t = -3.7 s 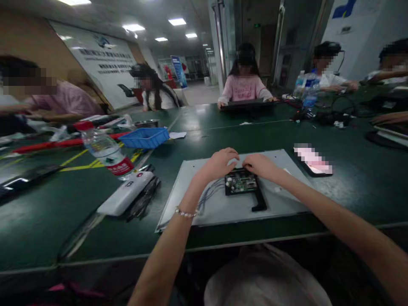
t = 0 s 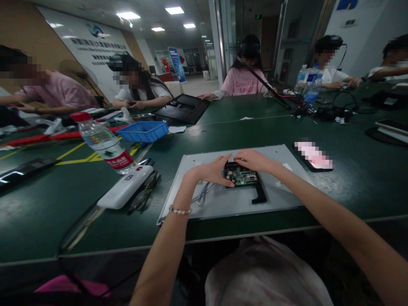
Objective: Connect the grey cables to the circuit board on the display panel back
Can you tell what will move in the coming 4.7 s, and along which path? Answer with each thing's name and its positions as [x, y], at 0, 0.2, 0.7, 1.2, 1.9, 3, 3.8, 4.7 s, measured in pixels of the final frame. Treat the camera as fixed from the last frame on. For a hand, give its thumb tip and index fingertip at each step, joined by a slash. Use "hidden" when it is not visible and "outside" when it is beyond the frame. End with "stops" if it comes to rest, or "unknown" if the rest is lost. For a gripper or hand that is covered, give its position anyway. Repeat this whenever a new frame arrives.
long white tape strip: hidden hidden [200, 172] [200, 172] [200, 172] [200, 172] [200, 172] [213, 189]
short white tape piece: [272, 169] [272, 169] [274, 164] [265, 171] [262, 175] [263, 174] [261, 179] [261, 179]
left hand: [233, 187]/[232, 154] [233, 187]/[233, 153] [249, 191]/[260, 165] [248, 189]/[261, 167] [250, 186]/[261, 176] [250, 185]/[263, 173] [202, 169]/[205, 160] [206, 180]/[210, 181]
right hand: [236, 162]/[235, 165] [246, 153]/[242, 156] [278, 165]/[275, 164] [268, 170]/[265, 168] [260, 175]/[260, 174] [263, 176]/[261, 175] [270, 169]/[261, 168] [223, 203]/[215, 188]

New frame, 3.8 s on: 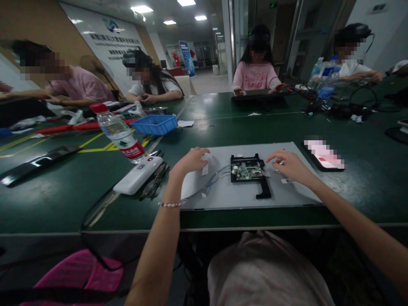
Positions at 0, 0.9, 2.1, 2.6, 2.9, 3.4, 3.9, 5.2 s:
long white tape strip: [205, 167] [218, 181] [215, 179] [212, 169] [205, 162] [207, 164] [207, 167] [207, 167]
short white tape piece: [238, 156] [238, 156] [238, 156] [238, 156] [238, 156] [238, 156] [240, 153] [254, 150]
short white tape piece: [266, 173] [266, 173] [266, 173] [264, 172] [276, 166] stops
left hand: [208, 161]/[211, 154] [211, 172]/[215, 174] [217, 183]/[216, 178] [214, 180]/[218, 183] [208, 171]/[211, 173] [212, 159]/[212, 159] [232, 138]/[234, 140] [234, 183]/[238, 150]
right hand: [276, 165]/[266, 164] [227, 195]/[220, 180] [247, 200]/[241, 191] [268, 173]/[264, 174] [284, 166]/[279, 167] [258, 155]/[255, 152] [243, 153]/[241, 156] [255, 150]/[253, 151]

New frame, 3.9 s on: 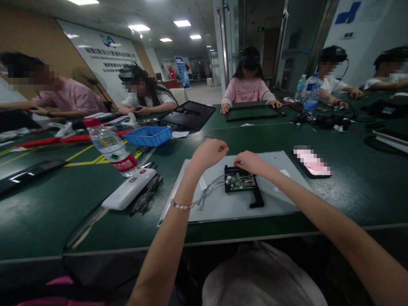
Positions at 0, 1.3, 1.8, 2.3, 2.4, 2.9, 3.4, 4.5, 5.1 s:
short white tape piece: [235, 164] [248, 161] [246, 166] stops
short white tape piece: [271, 176] [271, 176] [271, 176] [271, 176] [271, 176] [271, 176] [273, 173] [262, 180] [259, 183]
left hand: [227, 150]/[228, 152] [229, 194]/[233, 161] [229, 194]/[232, 161] [229, 194]/[232, 161] [229, 194]/[233, 161] [236, 189]/[238, 158] [252, 187]/[255, 167] [263, 192]/[260, 185] [222, 180]/[222, 172]
right hand: [237, 164]/[235, 166] [249, 161]/[247, 162] [248, 166]/[244, 168] [247, 167]/[245, 168] [247, 167]/[245, 168] [273, 166]/[269, 162] [277, 173]/[275, 173] [263, 182]/[259, 180] [267, 179]/[263, 177]

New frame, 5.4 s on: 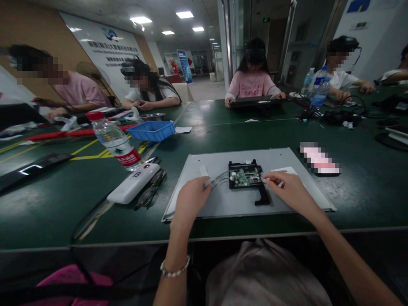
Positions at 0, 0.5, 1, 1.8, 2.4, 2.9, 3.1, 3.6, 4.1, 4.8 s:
long white tape strip: [205, 174] [207, 178] [212, 185] [212, 185] [208, 179] [209, 172] [209, 172] [210, 177] stops
short white tape piece: [249, 162] [249, 162] [249, 162] [249, 162] [249, 162] [249, 162] [249, 162] [251, 161] [265, 160] [267, 160]
short white tape piece: [264, 180] [264, 180] [264, 180] [264, 180] [265, 180] [275, 173] stops
left hand: [210, 185]/[209, 180] [210, 188]/[213, 188] [211, 192]/[212, 182] [212, 189]/[210, 180] [218, 195]/[222, 185] [204, 179]/[209, 179] [207, 181]/[210, 182] [215, 159]/[215, 160] [236, 169]/[237, 157] [236, 189]/[238, 158]
right hand: [269, 182]/[263, 181] [241, 186]/[235, 184] [222, 203]/[214, 195] [216, 229]/[214, 202] [271, 184]/[265, 180] [283, 173]/[277, 176] [280, 174]/[279, 176] [251, 162]/[249, 162] [266, 159]/[264, 160] [266, 161]/[264, 163]

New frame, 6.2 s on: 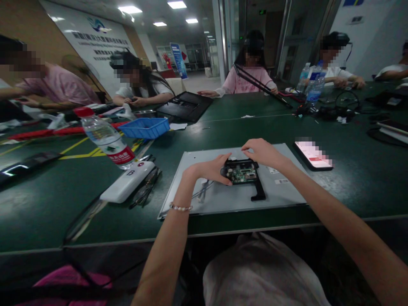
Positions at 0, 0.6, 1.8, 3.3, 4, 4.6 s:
long white tape strip: [205, 174] [205, 174] [205, 174] [204, 171] [209, 185] [209, 181]
short white tape piece: [273, 171] [273, 167] [262, 173] hidden [262, 176] [262, 176]
left hand: [231, 186]/[232, 153] [254, 186]/[256, 163] [267, 186]/[263, 176] [203, 183]/[209, 181] [210, 188]/[209, 181] [210, 187]/[209, 178]
right hand: [245, 152]/[242, 152] [277, 166]/[272, 164] [263, 174]/[259, 173] [252, 177]/[245, 174] [224, 192]/[215, 188] [210, 225]/[209, 197]

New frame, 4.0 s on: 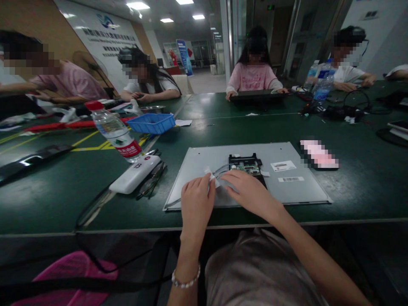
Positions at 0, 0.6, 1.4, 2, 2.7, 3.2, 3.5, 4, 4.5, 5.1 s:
long white tape strip: [212, 178] [212, 176] [217, 182] [208, 162] hidden hidden hidden [207, 173] hidden hidden
short white tape piece: [237, 156] [237, 156] [237, 156] [237, 156] [237, 156] [244, 149] [264, 152] [266, 153] [264, 150] [244, 154]
short white tape piece: [265, 173] [265, 173] [266, 171] [274, 163] [275, 165] [275, 166] [275, 166] [275, 166] [275, 166] hidden
left hand: [213, 182]/[212, 176] [213, 181]/[212, 173] [221, 184]/[220, 173] [207, 170]/[211, 167] [217, 174]/[217, 165] [219, 176]/[219, 168] [225, 165]/[226, 155] [237, 166]/[240, 147] [235, 178]/[240, 153] [235, 179]/[239, 153]
right hand: [227, 187]/[218, 182] [212, 217]/[212, 191] [272, 176]/[269, 169] [281, 164]/[275, 165] [247, 156]/[241, 151] [246, 148]/[242, 150] [265, 151]/[261, 153] [265, 156]/[261, 154] [264, 150]/[262, 151] [252, 153]/[246, 152]

